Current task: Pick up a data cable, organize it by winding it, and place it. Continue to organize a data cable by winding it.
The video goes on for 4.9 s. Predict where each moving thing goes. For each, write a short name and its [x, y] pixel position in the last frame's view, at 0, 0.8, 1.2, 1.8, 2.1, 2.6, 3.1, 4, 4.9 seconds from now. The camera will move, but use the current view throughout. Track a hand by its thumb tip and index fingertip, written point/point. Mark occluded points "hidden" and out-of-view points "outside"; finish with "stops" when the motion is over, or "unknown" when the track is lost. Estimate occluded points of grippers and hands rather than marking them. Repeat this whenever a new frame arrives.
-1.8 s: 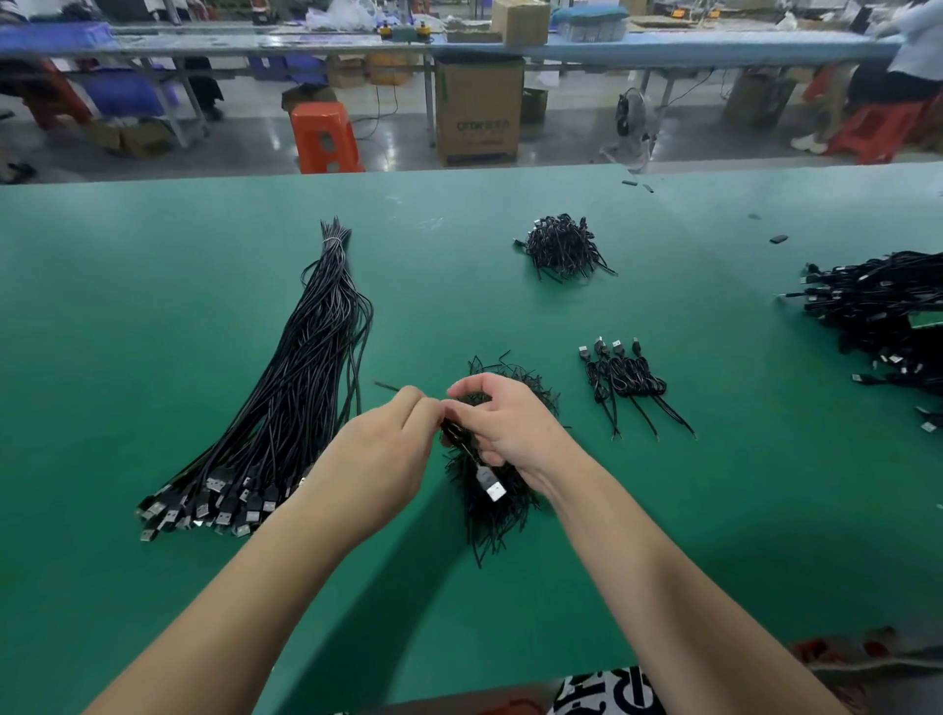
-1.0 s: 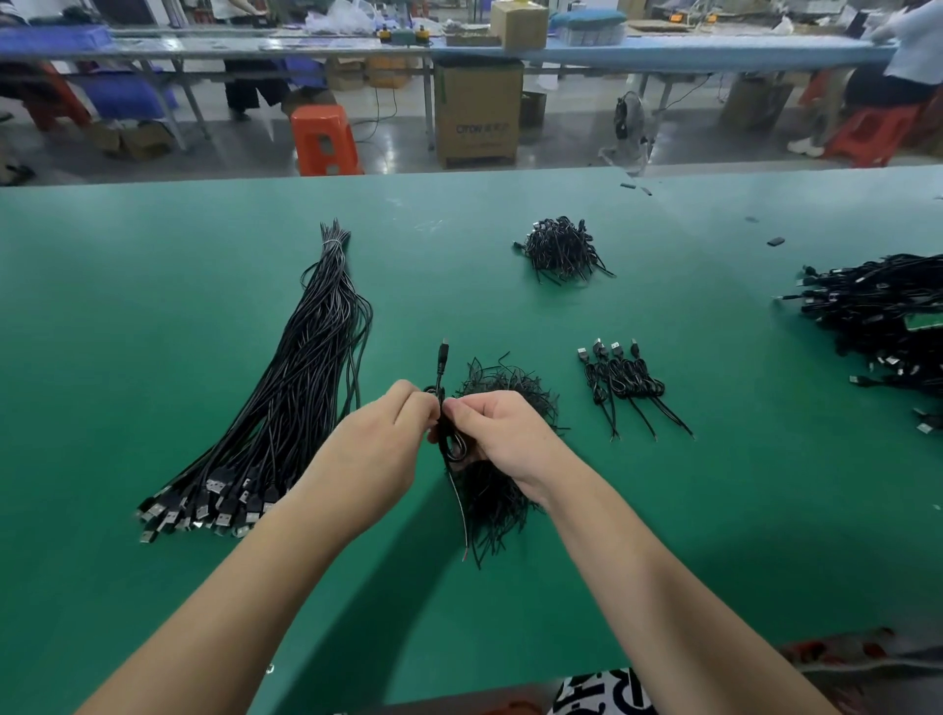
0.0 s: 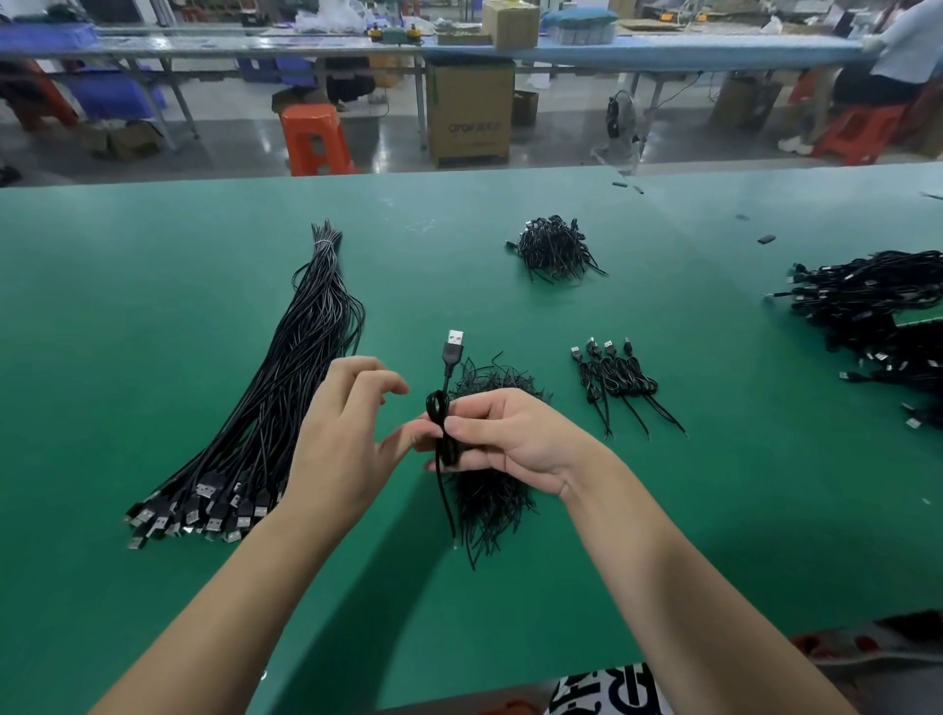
black USB data cable: [443, 427] [617, 346] [627, 366] hidden hidden hidden hidden hidden hidden
black USB data cable: hidden [351, 366] [351, 366] [351, 366] [351, 366] [352, 373] [354, 374] [382, 408] [403, 447]
left hand: [431, 418]/[395, 387] [398, 453]/[381, 433] [396, 453]/[379, 436] [397, 451]/[380, 433] [394, 454]/[380, 438] [350, 451]/[375, 432] [386, 456]/[391, 447] [436, 444]/[432, 459] [386, 363]/[440, 396]
right hand: [441, 428]/[420, 426] [612, 345]/[624, 351] [630, 356]/[649, 359] [590, 336]/[597, 355] [564, 391]/[560, 415] [563, 404]/[562, 431] [561, 406]/[561, 431] [528, 401]/[521, 402] [389, 469]/[381, 484]

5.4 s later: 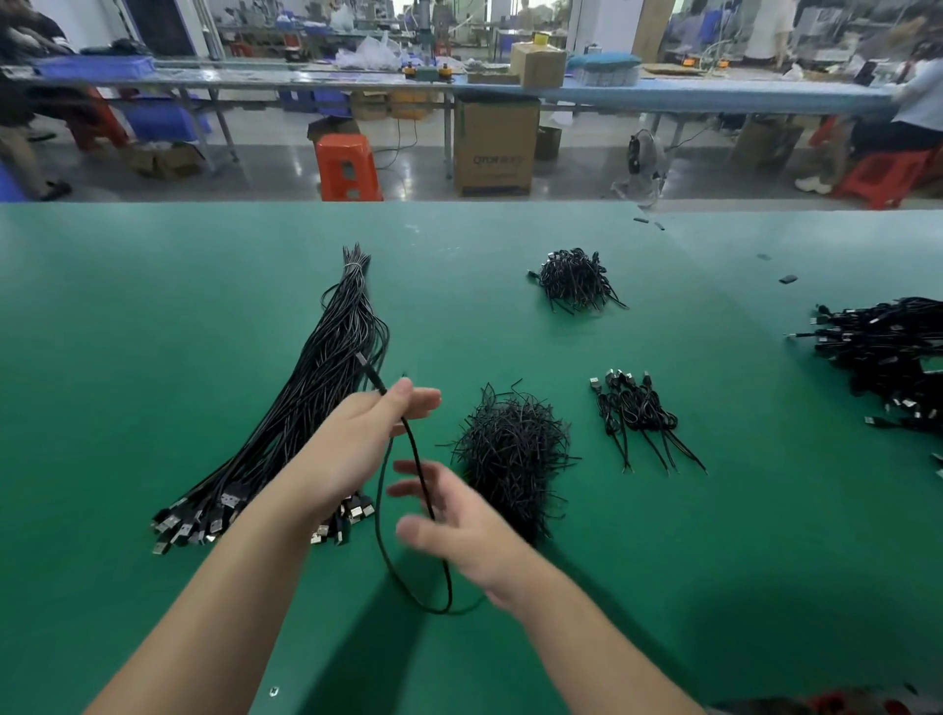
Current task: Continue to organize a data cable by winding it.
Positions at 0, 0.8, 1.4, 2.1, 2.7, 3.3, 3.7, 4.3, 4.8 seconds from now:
black USB data cable: [430, 509] [432, 527] [447, 486] [400, 441] [417, 472] [361, 434] [409, 460] [377, 405] [415, 440]
left hand: [403, 380]/[441, 397] [390, 377]/[441, 382] [426, 473]/[424, 530] [362, 375]/[404, 379] [410, 484]/[412, 535] [327, 358]/[361, 363] [408, 463]/[423, 506] [347, 355]/[401, 356] [421, 382]/[438, 417]
right hand: [385, 520]/[389, 475] [403, 437]/[406, 488] [437, 436]/[445, 473] [414, 447]/[419, 489] [426, 449]/[426, 486] [416, 454]/[416, 491] [417, 421]/[411, 461] [411, 445]/[400, 470] [400, 482]/[404, 459]

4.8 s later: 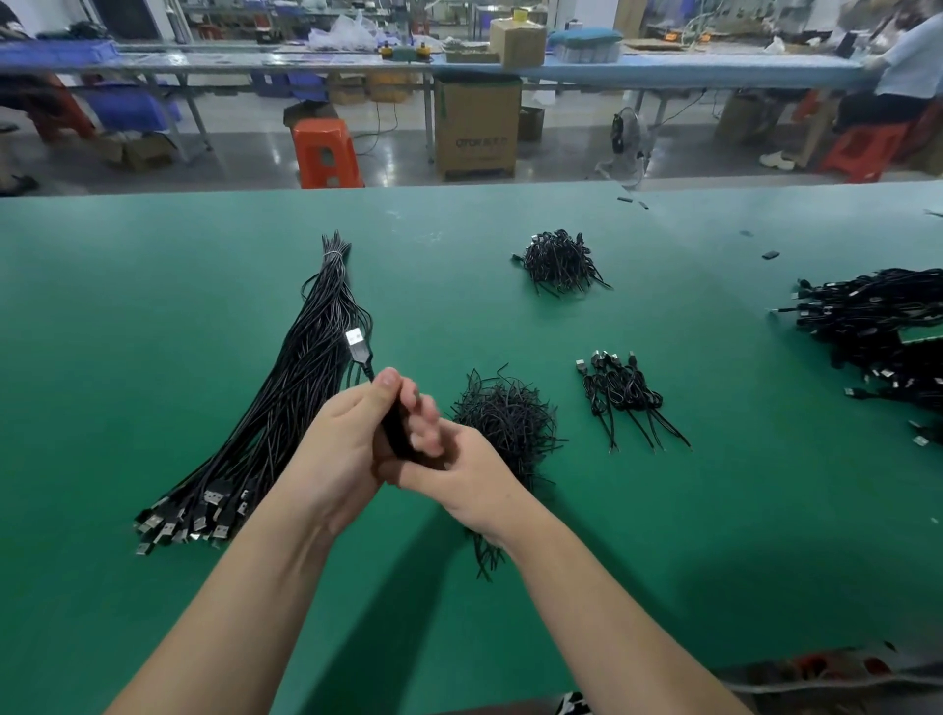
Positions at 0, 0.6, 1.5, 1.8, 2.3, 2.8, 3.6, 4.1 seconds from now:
black USB data cable: [396, 429] [407, 471] [416, 454] [422, 447] [420, 425] [414, 443] [401, 441] [406, 426]
left hand: [398, 369]/[417, 405] [435, 426]/[456, 476] [429, 413]/[454, 467] [425, 428]/[444, 463] [398, 418]/[424, 447] [410, 406]/[434, 444] [423, 438]/[398, 445] [417, 422]/[403, 435]
right hand: [382, 472]/[386, 448] [390, 506]/[418, 482] [409, 496]/[422, 471] [409, 469]/[407, 440] [391, 461]/[429, 441] [405, 448]/[414, 441] [400, 457]/[414, 469] [413, 441]/[398, 462]

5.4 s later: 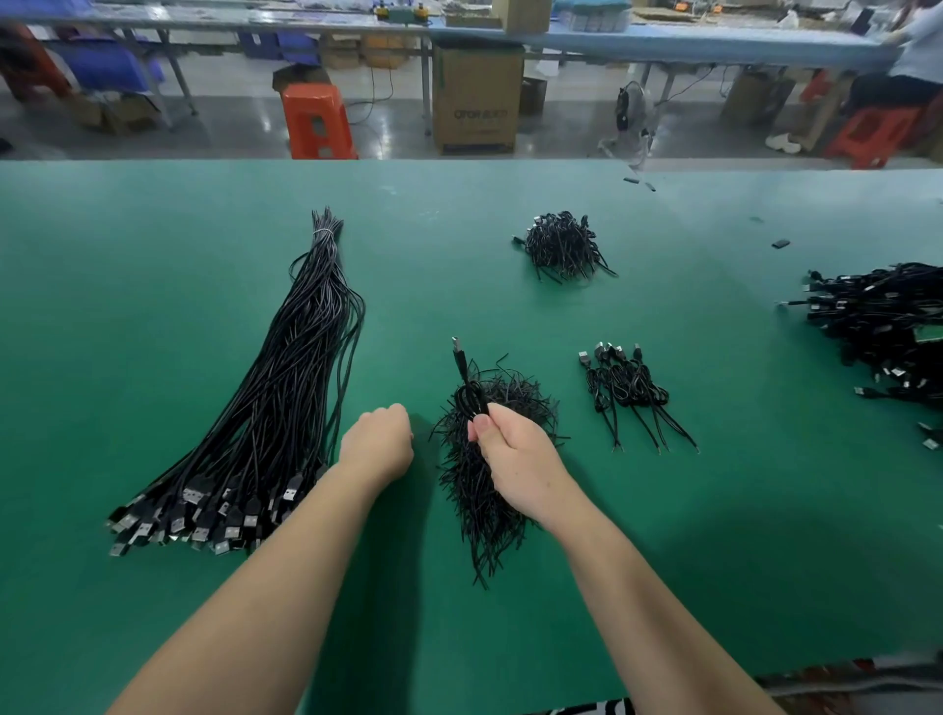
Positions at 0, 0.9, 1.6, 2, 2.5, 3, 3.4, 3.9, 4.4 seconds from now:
black USB data cable: [476, 411] [430, 429] [430, 446] [422, 450] [417, 452] [417, 449] [426, 447] [407, 421] [420, 443]
black twist tie: hidden [411, 432] [423, 432] [430, 432] [419, 449] [416, 441] [409, 435] [399, 427] [391, 427]
left hand: [393, 434]/[395, 434] [407, 433]/[409, 442] [408, 441]/[431, 446] [413, 426]/[421, 438] [413, 429]/[405, 450] [411, 435]/[406, 439] [386, 463]/[384, 455] [394, 420]/[393, 435] [382, 447]/[393, 447]
right hand: [478, 414]/[475, 445] [434, 437]/[414, 452] [429, 443]/[430, 476] [417, 446]/[438, 483] [417, 458]/[439, 479] [415, 453]/[423, 459] [406, 460]/[405, 455] [408, 419]/[396, 417] [412, 415]/[393, 438]

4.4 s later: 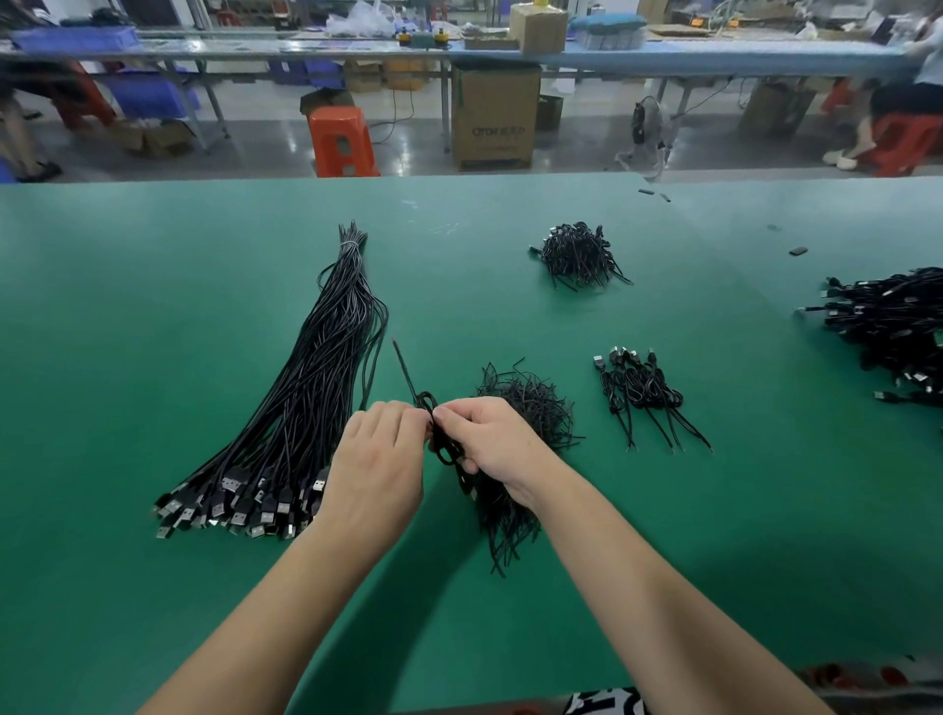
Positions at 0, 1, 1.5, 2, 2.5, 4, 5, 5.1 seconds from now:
black USB data cable: [441, 433] [426, 426] [429, 438] [419, 426] [430, 457] [424, 444] [601, 371] [614, 370]
black twist tie: [414, 419] [400, 419] [397, 421] [394, 423] hidden hidden hidden hidden
left hand: [406, 436]/[416, 436] [398, 425]/[399, 432] [398, 433]/[404, 437] [391, 427]/[391, 432] [392, 445]/[404, 447] [405, 442]/[380, 421] [405, 480]/[400, 461] [407, 477]/[401, 459]
right hand: [434, 408]/[416, 428] [405, 436]/[395, 419] [413, 404]/[414, 410] [406, 435]/[394, 414] [413, 428]/[403, 433] [413, 429]/[394, 449] [590, 360]/[613, 377] [603, 362]/[630, 373]

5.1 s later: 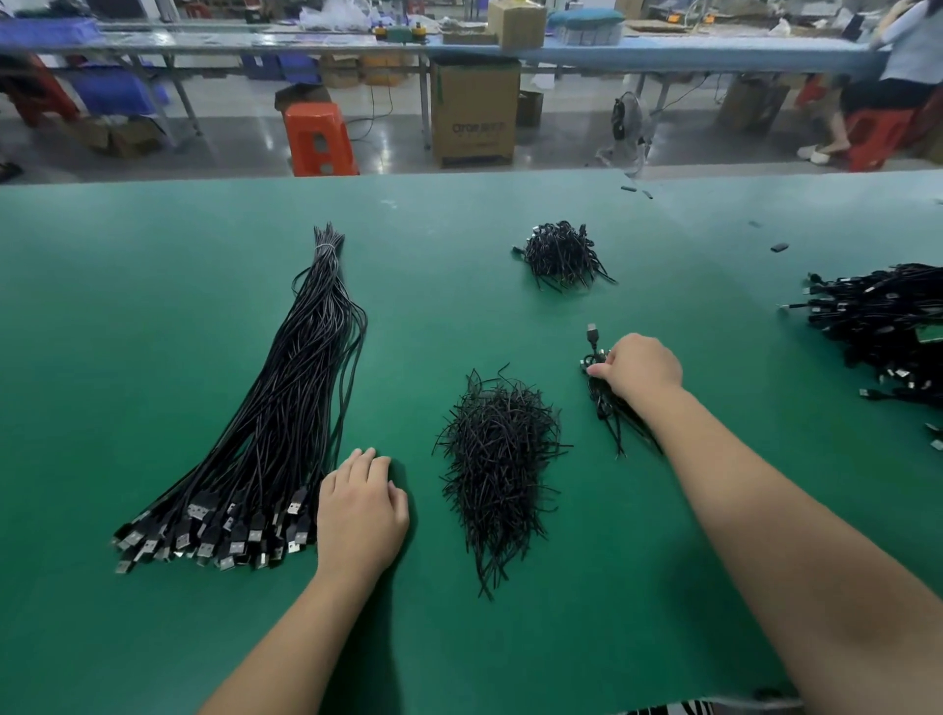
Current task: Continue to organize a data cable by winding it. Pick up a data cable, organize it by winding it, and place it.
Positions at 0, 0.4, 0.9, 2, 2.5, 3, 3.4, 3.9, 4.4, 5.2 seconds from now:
black USB data cable: [345, 391] [345, 391] [345, 391] [345, 391] [345, 391] [356, 390] [348, 416] [305, 432] [364, 417] [397, 532]
left hand: [389, 495]/[383, 476] [388, 494]/[382, 473] [389, 500]/[384, 475] [322, 418]/[320, 397] [332, 471]/[312, 422] [322, 474]/[312, 424] [322, 473]/[313, 425] [327, 468]/[321, 404] [374, 426]/[337, 358] [379, 355]/[412, 351]
right hand: [591, 368]/[618, 378] [600, 384]/[627, 380] [549, 339]/[557, 335] [395, 488]/[397, 482] [353, 503]/[350, 462] [383, 503]/[386, 484] [376, 554]/[348, 565] [312, 514]/[288, 548] [489, 259]/[425, 289] [402, 378]/[382, 415]

